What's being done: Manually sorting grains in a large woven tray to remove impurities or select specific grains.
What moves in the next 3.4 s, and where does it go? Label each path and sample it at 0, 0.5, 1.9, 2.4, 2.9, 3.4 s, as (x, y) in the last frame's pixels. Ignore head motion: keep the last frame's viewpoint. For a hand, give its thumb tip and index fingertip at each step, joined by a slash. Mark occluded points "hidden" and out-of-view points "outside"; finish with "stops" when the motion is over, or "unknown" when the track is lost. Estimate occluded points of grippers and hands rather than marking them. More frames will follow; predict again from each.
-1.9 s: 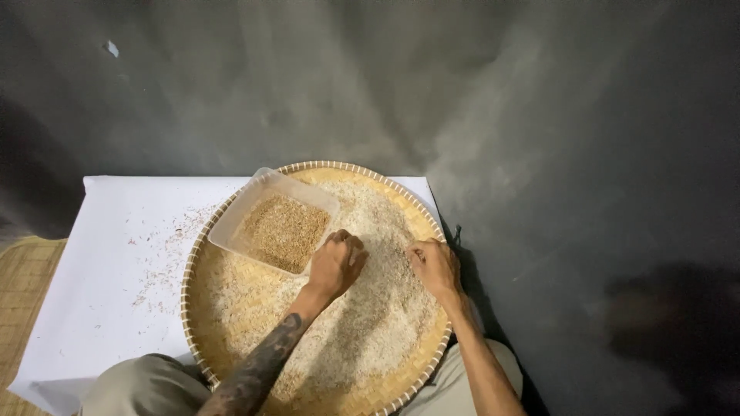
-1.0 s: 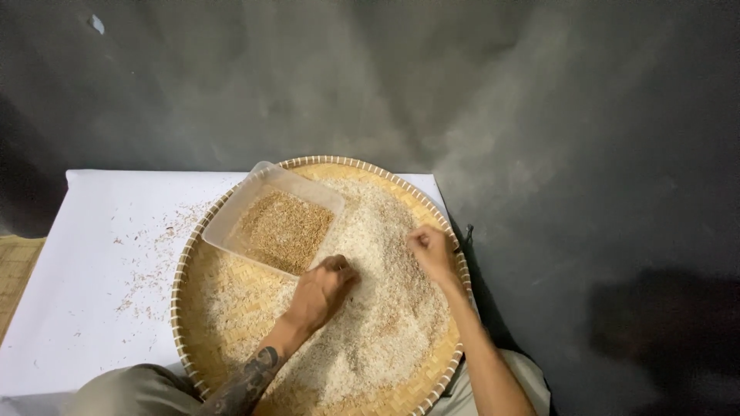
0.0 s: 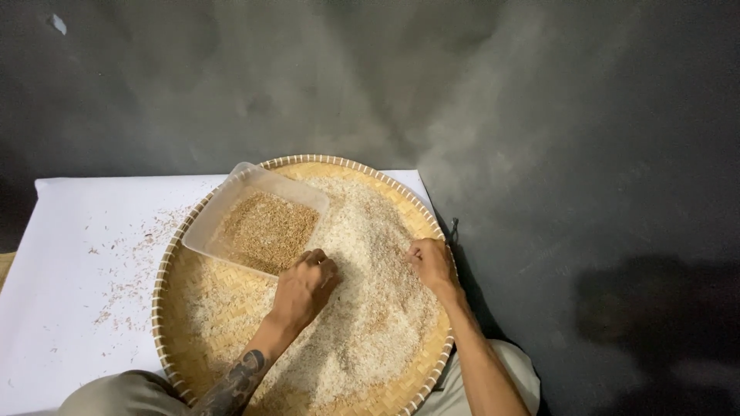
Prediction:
left hand: (332, 281)/(329, 280) (332, 279)/(331, 281) (401, 264)/(404, 264) (392, 260)/(391, 258) (342, 263)/(349, 257) (345, 291)/(343, 294)
right hand: (407, 259)/(404, 258) (417, 243)/(412, 240) (424, 261)/(419, 260) (429, 262)/(425, 260) (424, 274)/(423, 270) (425, 256)/(419, 251)

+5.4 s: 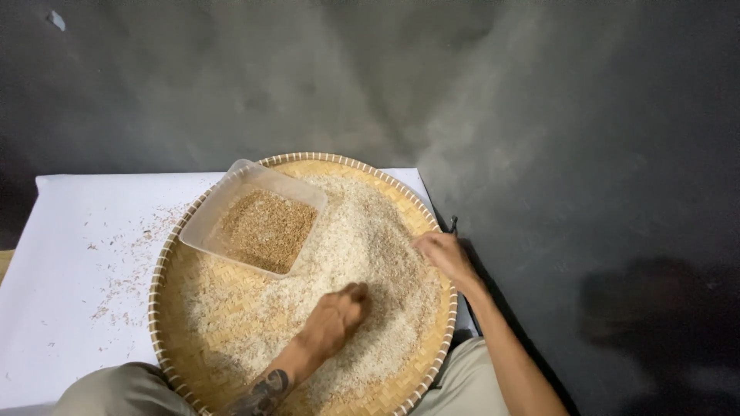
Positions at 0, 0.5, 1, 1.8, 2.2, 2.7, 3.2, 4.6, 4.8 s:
left hand: (365, 300)/(367, 314) (340, 272)/(340, 272) (336, 274)/(339, 269) (330, 285)/(327, 281) (328, 282)/(325, 281) (330, 283)/(327, 281) (327, 281)/(324, 283) (244, 255)/(233, 267) (239, 246)/(231, 271)
right hand: (419, 245)/(409, 248) (408, 240)/(404, 243) (403, 256)/(399, 255) (396, 238)/(395, 234) (401, 238)/(398, 235) (400, 250)/(398, 248) (399, 240)/(398, 240) (342, 255)/(339, 239) (331, 254)/(326, 227)

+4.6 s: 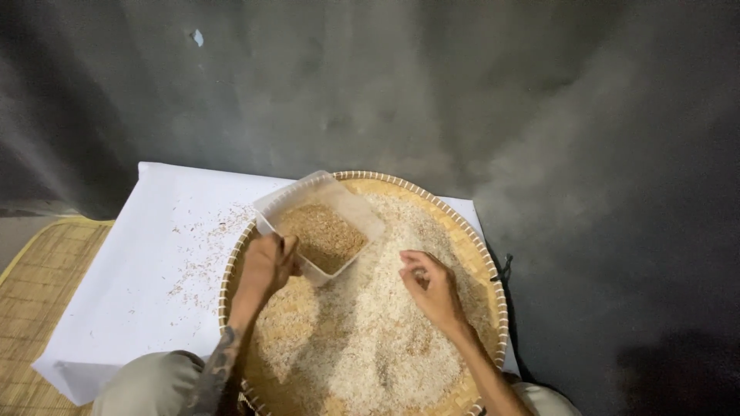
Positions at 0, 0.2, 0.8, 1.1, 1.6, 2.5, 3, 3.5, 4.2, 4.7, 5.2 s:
clear plastic container of brown grains: (319, 226) (338, 222) (444, 212) (459, 210) (478, 208) (491, 206) (495, 203) (497, 202) (475, 208) (385, 228) (324, 221)
left hand: (307, 253)/(294, 261) (311, 245)/(298, 267) (448, 366)/(447, 359) (455, 333)/(462, 314) (427, 293)/(418, 246) (454, 269)/(446, 229) (445, 306)/(437, 299) (473, 299)/(473, 263) (404, 275)/(397, 254) (345, 241)/(329, 218) (261, 236)/(271, 220)
right hand: (402, 271)/(401, 254) (394, 268)/(395, 242) (477, 260)/(468, 256) (489, 257)/(478, 255) (498, 255)/(490, 256) (506, 252)/(500, 256) (510, 250)/(505, 252) (510, 248)/(507, 251) (486, 248)/(481, 244) (410, 268)/(406, 266) (447, 229)/(443, 215)

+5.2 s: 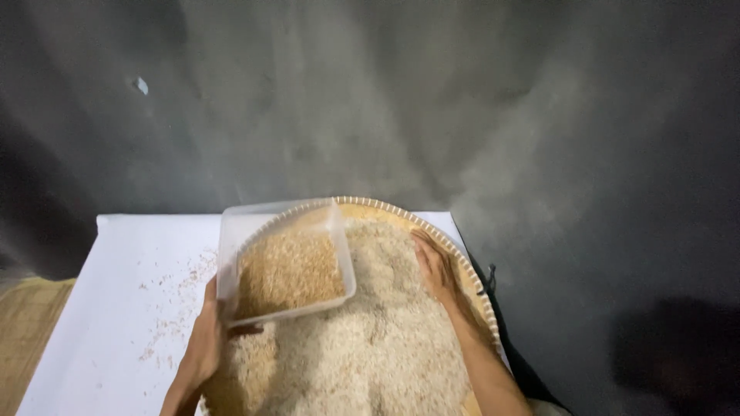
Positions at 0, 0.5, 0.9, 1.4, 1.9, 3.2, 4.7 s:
clear plastic container of brown grains: (286, 262) (276, 259) (277, 251) (276, 253) (279, 250) (287, 250) (363, 255)
left hand: (214, 291)/(229, 268) (207, 281)/(222, 263) (201, 273)/(221, 257) (202, 278)/(221, 259) (209, 274)/(220, 255) (210, 280)/(226, 252) (311, 291)/(309, 262)
right hand: (417, 250)/(413, 235) (379, 239)/(365, 238) (374, 256)/(366, 250) (346, 256)/(331, 252) (381, 279)/(365, 271) (384, 283)/(375, 257) (421, 276)/(412, 259)

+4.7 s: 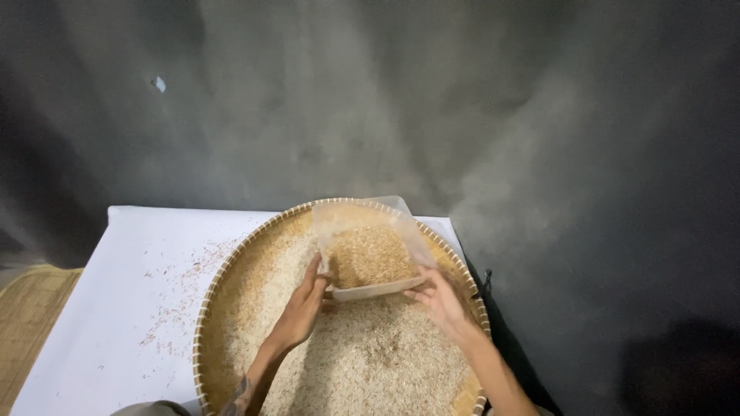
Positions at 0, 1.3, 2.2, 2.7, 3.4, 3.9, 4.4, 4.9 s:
clear plastic container of brown grains: (370, 248) (367, 289) (381, 279) (378, 280) (370, 282) (367, 281) (366, 278) (374, 340)
left hand: (321, 279)/(318, 253) (277, 265)/(278, 256) (308, 272)/(304, 257) (276, 263)/(280, 251) (278, 268)/(285, 252) (281, 268)/(286, 256) (303, 274)/(308, 258) (300, 278)/(318, 274)
right hand: (424, 270)/(416, 255) (440, 287)/(426, 290) (428, 299)/(433, 256) (425, 302)/(427, 266) (421, 299)/(423, 265) (420, 301)/(421, 270) (414, 306)/(417, 290) (416, 304)/(408, 292)

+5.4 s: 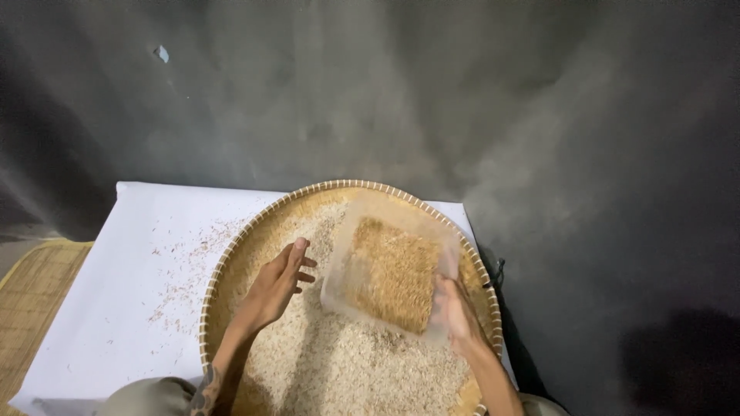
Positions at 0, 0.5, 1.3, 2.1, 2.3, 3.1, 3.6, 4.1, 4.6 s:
clear plastic container of brown grains: (391, 267) (384, 275) (387, 270) (405, 247) (403, 254) (387, 241) (450, 214) (456, 210) (458, 210)
left hand: (298, 246)/(311, 246) (303, 250)/(317, 251) (324, 269)/(326, 251) (338, 270)/(330, 251) (318, 255)/(315, 242) (343, 260)/(324, 238) (358, 283)/(346, 254) (362, 289)/(351, 266) (363, 289)/(350, 266)
right hand: (446, 280)/(441, 269) (437, 281)/(440, 272) (444, 279)/(444, 264) (472, 265)/(456, 252) (473, 269)/(458, 260) (423, 285)/(450, 255) (496, 236)/(492, 227) (504, 232)/(501, 229) (467, 248)/(483, 236)

